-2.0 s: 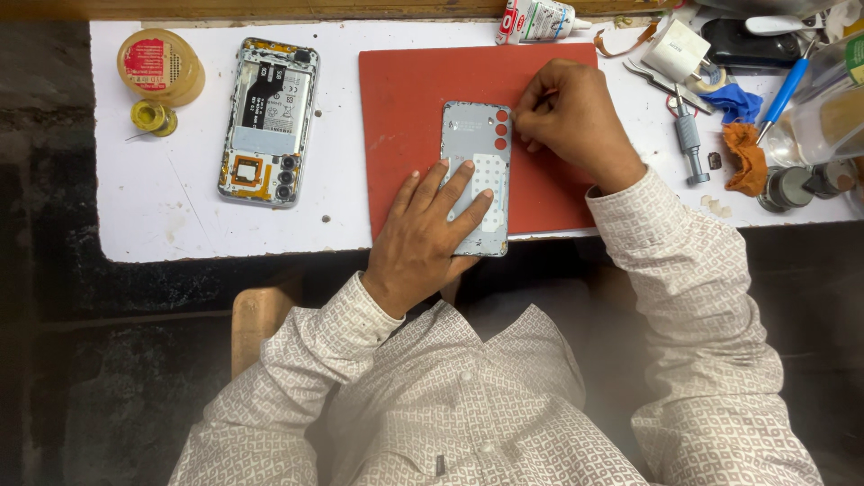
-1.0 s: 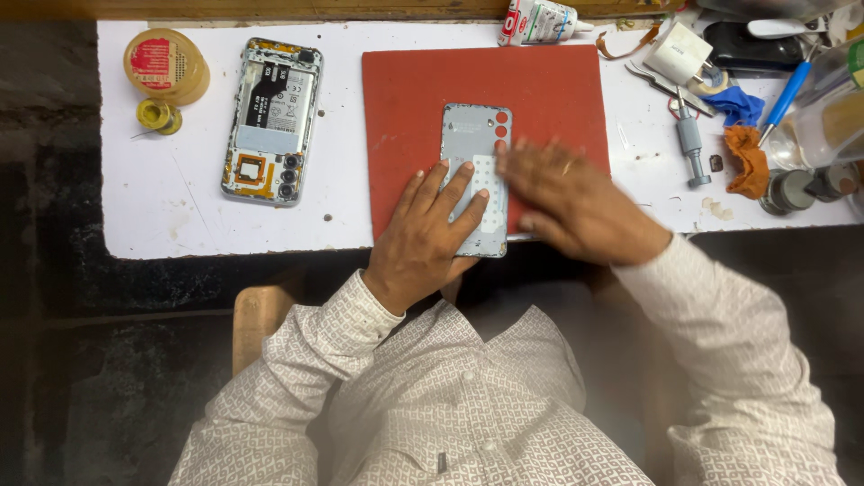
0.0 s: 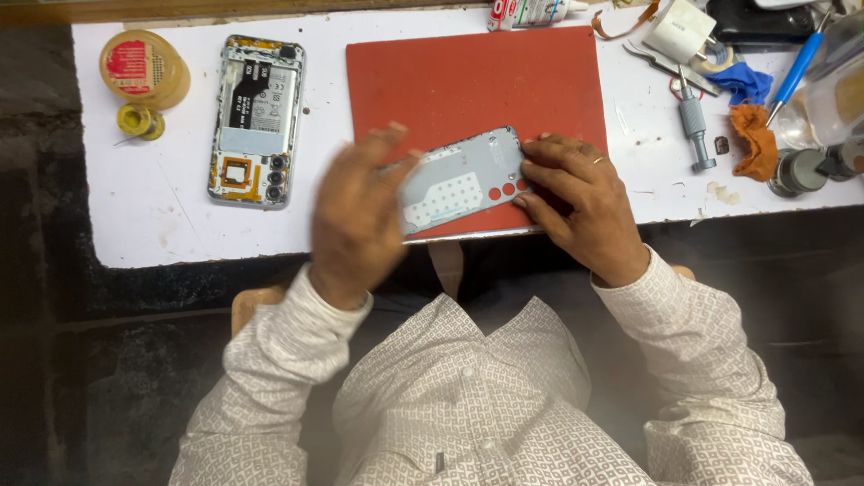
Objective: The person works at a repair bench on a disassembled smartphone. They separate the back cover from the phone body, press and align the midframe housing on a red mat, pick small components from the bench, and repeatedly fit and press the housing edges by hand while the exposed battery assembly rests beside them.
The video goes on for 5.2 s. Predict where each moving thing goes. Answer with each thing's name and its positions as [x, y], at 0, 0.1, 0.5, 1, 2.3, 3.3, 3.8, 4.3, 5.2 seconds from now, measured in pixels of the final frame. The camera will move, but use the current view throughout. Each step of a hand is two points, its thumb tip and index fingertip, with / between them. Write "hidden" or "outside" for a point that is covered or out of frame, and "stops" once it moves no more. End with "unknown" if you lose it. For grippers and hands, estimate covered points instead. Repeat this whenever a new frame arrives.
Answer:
left hand: [394, 180]/[414, 143] [462, 221]/[464, 175] [485, 237]/[488, 190] stops
right hand: [523, 196]/[527, 167] [537, 190]/[541, 167] [534, 192]/[544, 185] [538, 175]/[545, 167] [526, 160]/[543, 154] [547, 186]/[543, 176] [543, 184]/[546, 175] [537, 187]/[541, 177] [533, 196]/[540, 186]

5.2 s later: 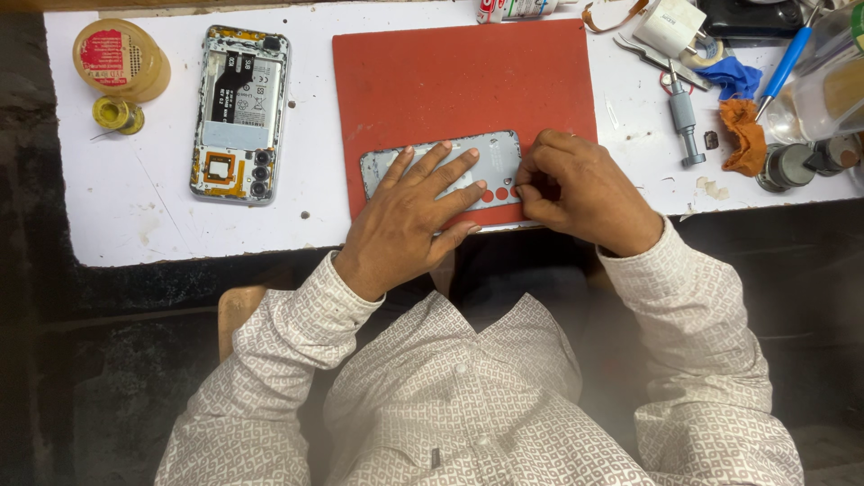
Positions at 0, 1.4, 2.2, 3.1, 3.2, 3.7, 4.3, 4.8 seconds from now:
left hand: [476, 230]/[481, 191] [441, 203]/[465, 196] stops
right hand: [524, 191]/[531, 182] [526, 167]/[513, 156] [536, 160]/[522, 154] [536, 171]/[516, 163] stops

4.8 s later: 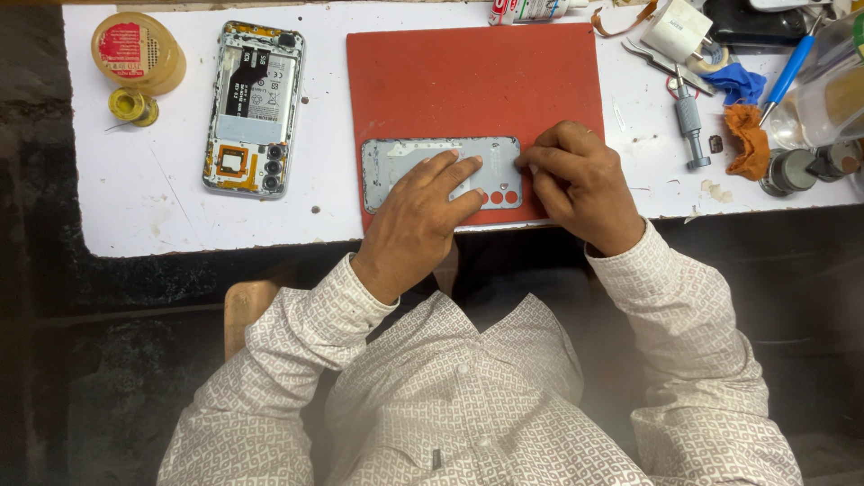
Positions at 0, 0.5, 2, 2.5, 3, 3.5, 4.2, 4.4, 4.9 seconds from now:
grey phone back cover: [441, 174] [441, 174] [443, 187] [473, 145] [447, 141] stops
left hand: [453, 203]/[473, 197] [450, 201]/[472, 197] [433, 243]/[431, 143] [471, 215]/[426, 121] [479, 217]/[468, 178] [468, 202]/[470, 172] stops
right hand: [542, 166]/[524, 161] [553, 170]/[539, 172] [495, 228]/[528, 166] [552, 141]/[563, 127] [530, 176]/[523, 168] [516, 187]/[528, 183] [516, 183]/[522, 175] [518, 174]/[523, 168] [527, 193]/[516, 181]

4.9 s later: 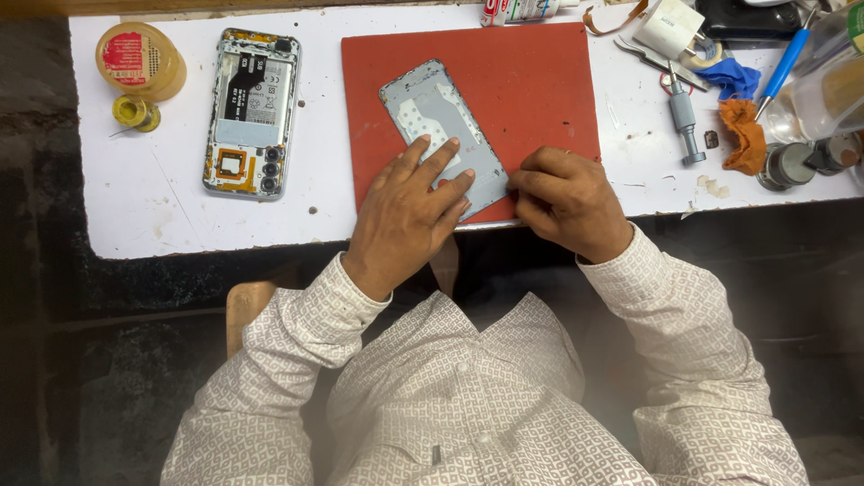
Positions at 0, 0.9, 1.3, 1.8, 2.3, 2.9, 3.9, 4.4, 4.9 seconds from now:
grey phone back cover: [444, 140] [447, 141] [448, 140] [447, 140] [448, 141] [447, 140] [457, 141] [456, 140] [461, 126]
right hand: [525, 193]/[513, 181] [528, 195]/[514, 188] [530, 198]/[517, 193] [519, 198]/[514, 188] [520, 204]/[522, 187] [536, 177]/[546, 170] [588, 120]/[593, 122] [567, 126]/[577, 123] [550, 218]/[540, 202]

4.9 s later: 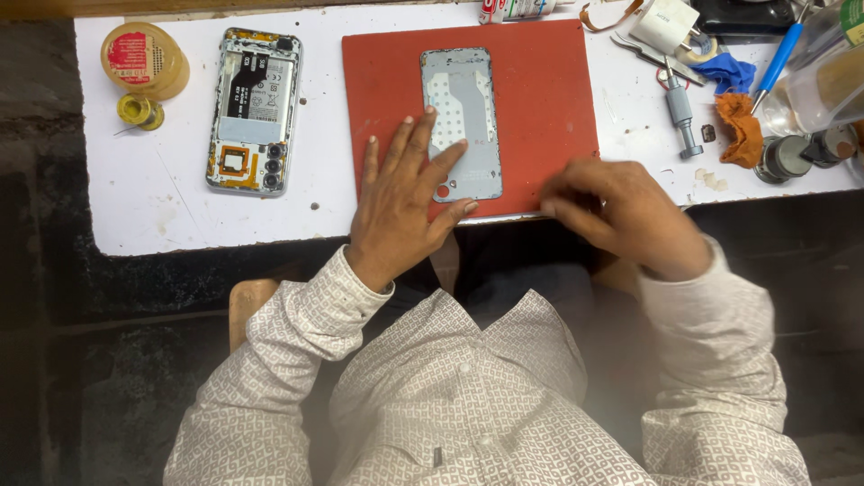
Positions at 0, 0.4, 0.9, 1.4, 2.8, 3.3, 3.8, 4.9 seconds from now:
left hand: [474, 206]/[459, 147] [475, 204]/[469, 157] stops
right hand: [549, 214]/[540, 198] [512, 184]/[499, 174] [516, 185]/[501, 178] [518, 186]/[502, 185] [521, 145]/[507, 145] [507, 167]/[516, 158] [509, 150]/[512, 150] [508, 149]/[514, 138]

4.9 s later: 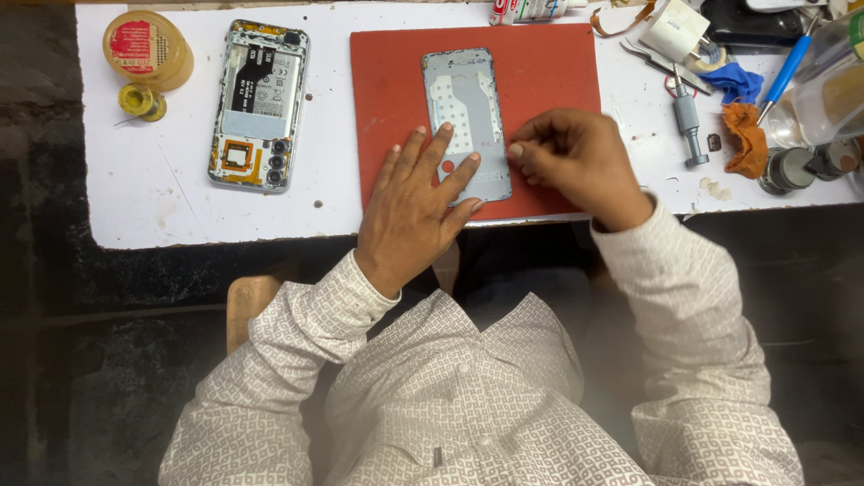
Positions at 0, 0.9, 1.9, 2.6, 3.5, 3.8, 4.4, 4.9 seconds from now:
grey phone back cover: [466, 127] [464, 127] [517, 97] [520, 106] [526, 96] [539, 83] [541, 79] [545, 76]
left hand: [480, 203]/[474, 156] [481, 206]/[467, 157] [482, 61]/[485, 78] [480, 66]/[481, 72] [480, 68]/[484, 71] [495, 84]/[504, 96] [491, 74]/[503, 89] [500, 74]/[497, 93]
right hand: [513, 151]/[518, 140] [499, 176]/[490, 132] [532, 99]/[533, 70] [505, 150]/[509, 102] [527, 144]/[501, 106] [539, 124]/[522, 94] stops

